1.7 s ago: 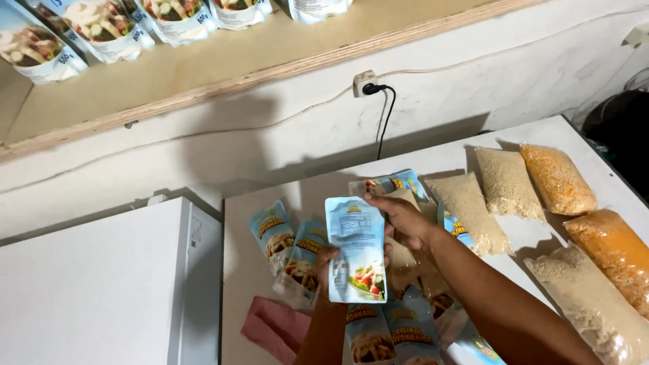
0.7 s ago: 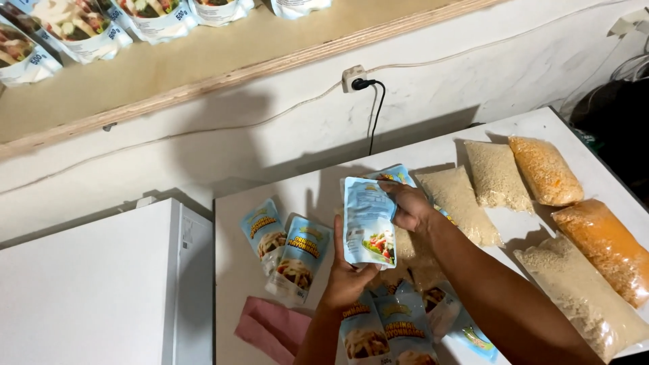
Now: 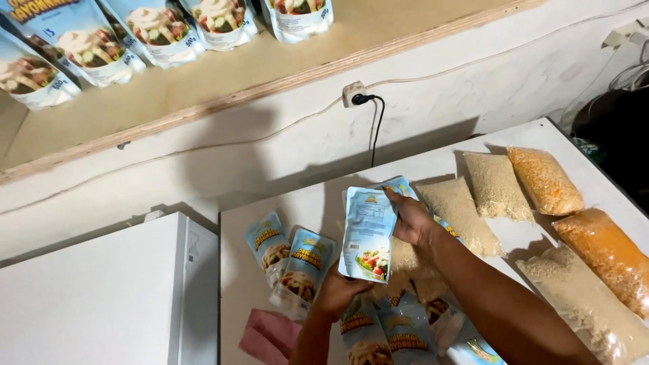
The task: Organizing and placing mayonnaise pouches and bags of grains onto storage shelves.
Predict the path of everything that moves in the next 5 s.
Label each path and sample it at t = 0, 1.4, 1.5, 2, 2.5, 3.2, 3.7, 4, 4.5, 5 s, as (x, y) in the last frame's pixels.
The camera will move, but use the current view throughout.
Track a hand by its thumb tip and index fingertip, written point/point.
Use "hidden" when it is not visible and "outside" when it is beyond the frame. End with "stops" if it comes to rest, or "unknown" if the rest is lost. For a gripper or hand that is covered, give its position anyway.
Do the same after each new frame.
light blue mayonnaise pouch: (367, 234) (321, 204) (302, 180) outside outside outside outside outside outside hidden
light blue mayonnaise pouch: (303, 270) (303, 270) (303, 270) (303, 270) (303, 270) (303, 270) (303, 270) (303, 270) (303, 270) (316, 286)
left hand: (373, 279)/(370, 258) (324, 229)/(338, 201) (326, 217)/(324, 187) (188, 72)/(169, 42) (182, 62)/(141, 10) (165, 44)/outside (202, 116)/(151, 85) (293, 220)/(285, 207) (327, 263)/(298, 237) (330, 261)/(324, 248)
right hand: (388, 189)/(377, 190) (321, 154)/(312, 157) (300, 125)/(293, 128) outside outside (192, 16)/(205, 20) (234, 105)/(229, 54) (316, 211)/(311, 184) (344, 253)/(338, 229) (349, 242)/(347, 226)

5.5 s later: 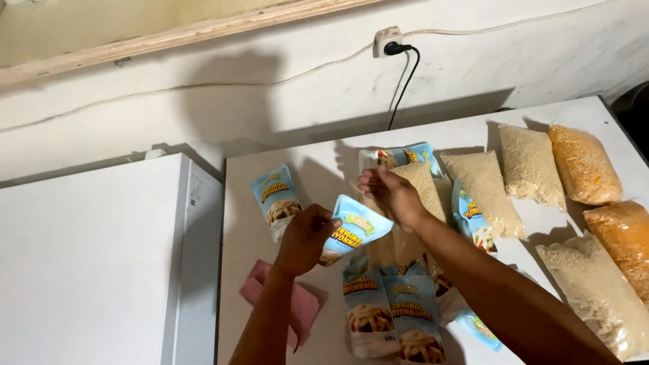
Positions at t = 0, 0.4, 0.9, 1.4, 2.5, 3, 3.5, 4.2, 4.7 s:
light blue mayonnaise pouch: (351, 231) (388, 205) (396, 205) (402, 195) (399, 191) (395, 199) (379, 215) (393, 228) (379, 240)
left hand: (339, 220)/(333, 220) (393, 184)/(347, 164) (420, 194)/(409, 162) (409, 233)/(424, 202) (430, 233)/(417, 190) (441, 212)/(415, 168) (360, 192)/(381, 183) (368, 206)/(389, 194) (352, 198)/(353, 202)
right hand: (381, 167)/(365, 172) (424, 162)/(366, 182) (426, 163)/(386, 175) (431, 159)/(390, 162) (441, 159)/(400, 162) (415, 183)/(399, 171) (392, 197)/(367, 186) (391, 225)/(396, 190) (388, 215)/(364, 220)

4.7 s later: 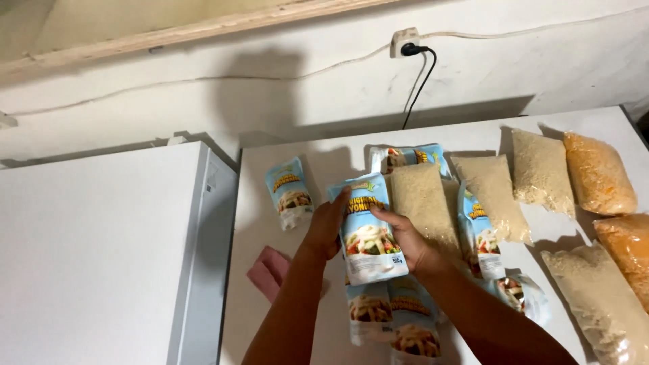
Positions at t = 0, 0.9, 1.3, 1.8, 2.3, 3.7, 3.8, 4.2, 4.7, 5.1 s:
light blue mayonnaise pouch: (367, 229) (239, 91) outside outside outside outside stops
light blue mayonnaise pouch: (290, 194) (290, 194) (290, 194) (290, 194) (290, 194) (290, 194) (290, 194) (290, 194) (291, 181) (332, 207)
left hand: (344, 187)/(346, 193) (191, 19)/(225, 32) outside outside outside (178, 56)/(150, 15) (220, 101)/(204, 67) (306, 216)/(291, 188) (298, 215)/(298, 192) (324, 221)/(327, 207)
right hand: (377, 205)/(355, 211) (250, 135)/(259, 127) outside outside outside (192, 82)/(158, 25) (229, 119)/(205, 74) (327, 223)/(330, 184) (336, 247)/(340, 217) (337, 229)/(346, 200)

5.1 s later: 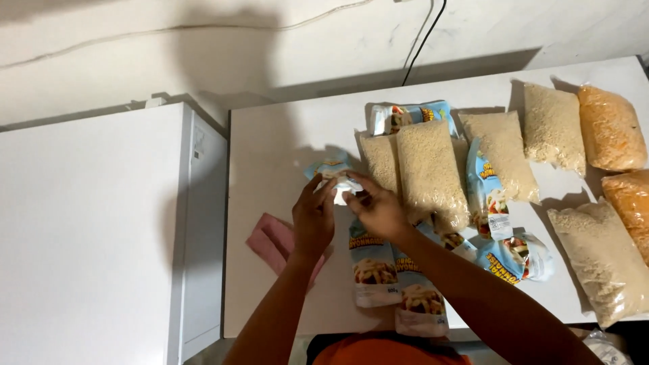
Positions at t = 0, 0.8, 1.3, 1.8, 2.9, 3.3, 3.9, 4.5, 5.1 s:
light blue mayonnaise pouch: (336, 177) (364, 189) (352, 220) (321, 227) (272, 244) (282, 229) (168, 104) outside outside
left hand: (331, 192)/(334, 178) (324, 222)/(320, 208) (328, 223)/(345, 217) (381, 244)/(360, 209) (278, 202)/(323, 200) (320, 230)/(336, 222) (233, 162)/(232, 124) (10, 26)/outside outside
right hand: (344, 199)/(351, 170) (360, 221)/(372, 217) (355, 255)/(360, 246) (364, 181)/(331, 188) (329, 177)/(355, 166) (311, 160)/(322, 167) (174, 6)/(175, 35) outside outside

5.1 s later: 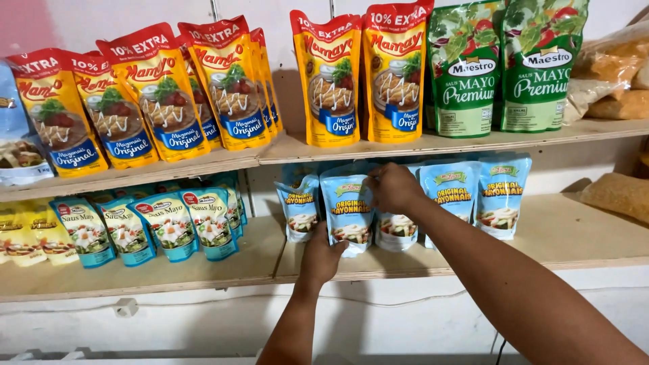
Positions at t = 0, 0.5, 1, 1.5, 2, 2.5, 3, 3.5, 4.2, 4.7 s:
light blue mayonnaise pouch: (349, 213) (351, 209) (354, 210) (380, 205) stops
left hand: (348, 243)/(336, 224) (362, 250)/(320, 213) (364, 255)/(325, 215) (401, 322)/(374, 285) unknown
right hand: (361, 181)/(366, 183) (369, 176)/(367, 175) (373, 178)/(372, 175) (429, 308)/(428, 278) outside outside outside outside outside outside

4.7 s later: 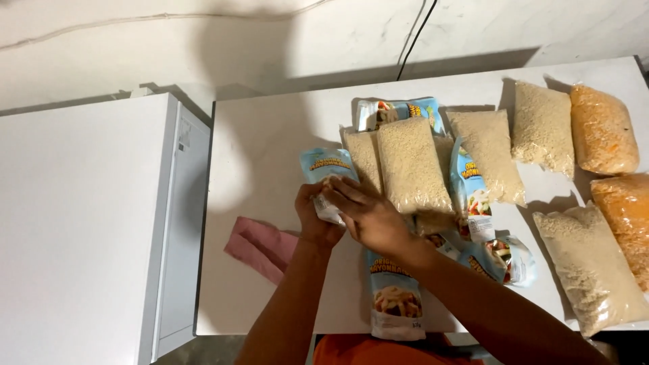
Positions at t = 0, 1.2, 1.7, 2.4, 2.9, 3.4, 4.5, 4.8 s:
light blue mayonnaise pouch: (332, 185) (365, 190) (376, 191) (335, 207) (310, 191) (137, 63) outside outside
left hand: (317, 186)/(334, 176) (397, 208)/(383, 171) (388, 190)/(369, 161) (329, 220)/(346, 218) (312, 221)/(324, 209) (183, 118)/(198, 87) outside outside
right hand: (338, 211)/(325, 189) (405, 191)/(371, 160) (382, 169)/(376, 161) (339, 153)/(340, 161) (311, 133)/(317, 142) outside outside outside

